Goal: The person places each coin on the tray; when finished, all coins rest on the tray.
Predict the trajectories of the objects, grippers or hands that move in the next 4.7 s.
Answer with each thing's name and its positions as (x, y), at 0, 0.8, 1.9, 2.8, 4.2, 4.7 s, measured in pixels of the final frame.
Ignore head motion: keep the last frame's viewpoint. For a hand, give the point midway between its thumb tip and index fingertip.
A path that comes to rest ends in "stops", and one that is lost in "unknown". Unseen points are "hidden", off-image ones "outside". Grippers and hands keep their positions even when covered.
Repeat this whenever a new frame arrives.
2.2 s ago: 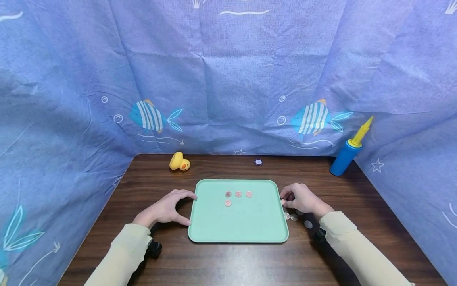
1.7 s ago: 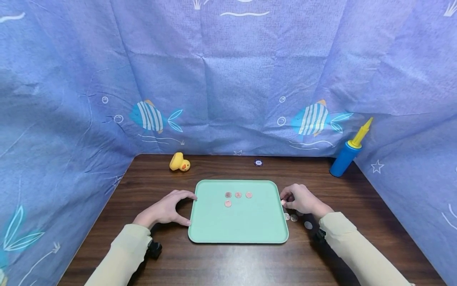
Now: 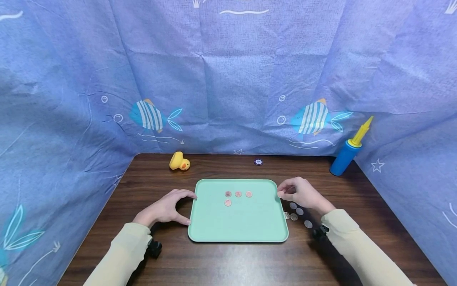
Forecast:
copper penny: (281, 194) (256, 198) (241, 203) stops
right hand: (280, 196) (256, 201) (240, 207) (238, 206) (254, 199) (279, 195)

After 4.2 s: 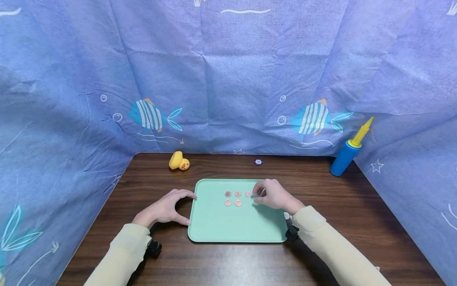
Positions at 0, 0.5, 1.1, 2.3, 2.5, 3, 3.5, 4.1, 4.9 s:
silver coin: (293, 206) (293, 206) (292, 205) (291, 204) (291, 204) (292, 203) (294, 201) (292, 199) (276, 198)
right hand: (254, 199) (279, 196) (291, 207) (292, 206) (291, 206) (293, 205) (294, 203) (291, 200) (276, 198)

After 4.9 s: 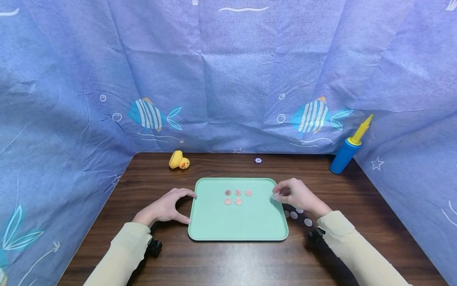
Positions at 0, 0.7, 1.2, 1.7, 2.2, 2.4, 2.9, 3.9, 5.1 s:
silver coin: (276, 196) (254, 203) (252, 203) stops
right hand: (276, 197) (256, 205) (252, 204) (250, 203) (251, 204) (251, 204) (249, 204) (275, 197) (284, 213)

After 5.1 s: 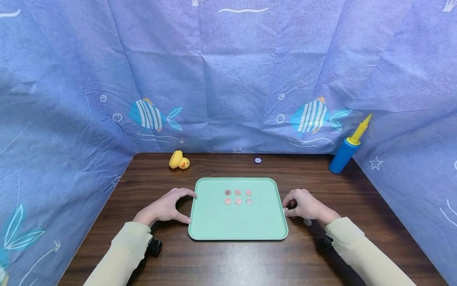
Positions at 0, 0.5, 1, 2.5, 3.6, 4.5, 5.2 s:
silver coin: (286, 211) (286, 209) (286, 209) (290, 202) (256, 201) (233, 209) (229, 211)
right hand: (284, 213) (287, 211) (287, 210) (290, 203) (256, 202) (233, 211) (229, 210)

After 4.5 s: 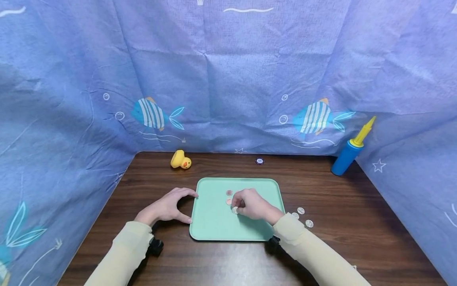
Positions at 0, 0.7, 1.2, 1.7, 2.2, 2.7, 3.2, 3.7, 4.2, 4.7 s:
right hand: (235, 211) (231, 211) (229, 213) (232, 211) (255, 205) (274, 204) (294, 208) (300, 212) stops

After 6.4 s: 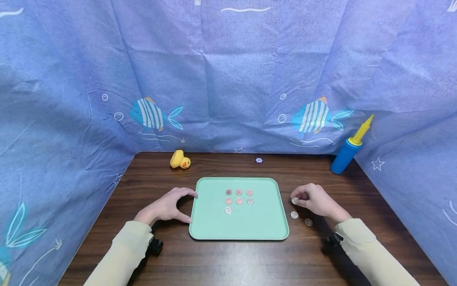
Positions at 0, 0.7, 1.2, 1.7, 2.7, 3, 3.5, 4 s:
silver coin: (295, 200) (271, 200) (254, 204) (243, 211) stops
right hand: (294, 201) (271, 202) (254, 206) (244, 213) (240, 214) stops

